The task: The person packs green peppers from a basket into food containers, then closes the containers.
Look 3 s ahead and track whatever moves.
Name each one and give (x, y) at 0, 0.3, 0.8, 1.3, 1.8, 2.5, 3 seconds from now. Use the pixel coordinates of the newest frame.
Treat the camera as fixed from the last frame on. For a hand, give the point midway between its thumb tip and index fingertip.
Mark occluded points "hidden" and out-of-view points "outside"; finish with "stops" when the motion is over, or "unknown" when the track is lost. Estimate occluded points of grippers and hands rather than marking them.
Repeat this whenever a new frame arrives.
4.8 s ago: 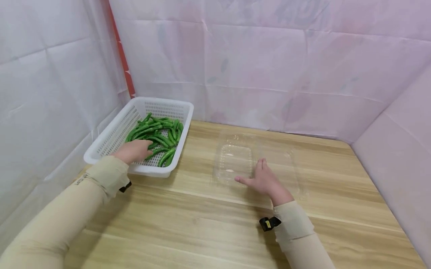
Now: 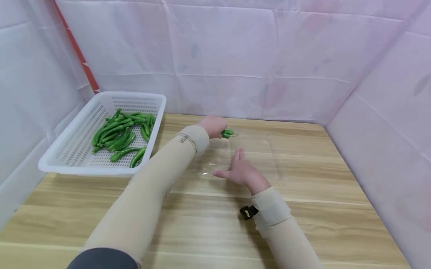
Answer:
pair of green peppers: (226, 134) (221, 134) (219, 141) (221, 139) stops

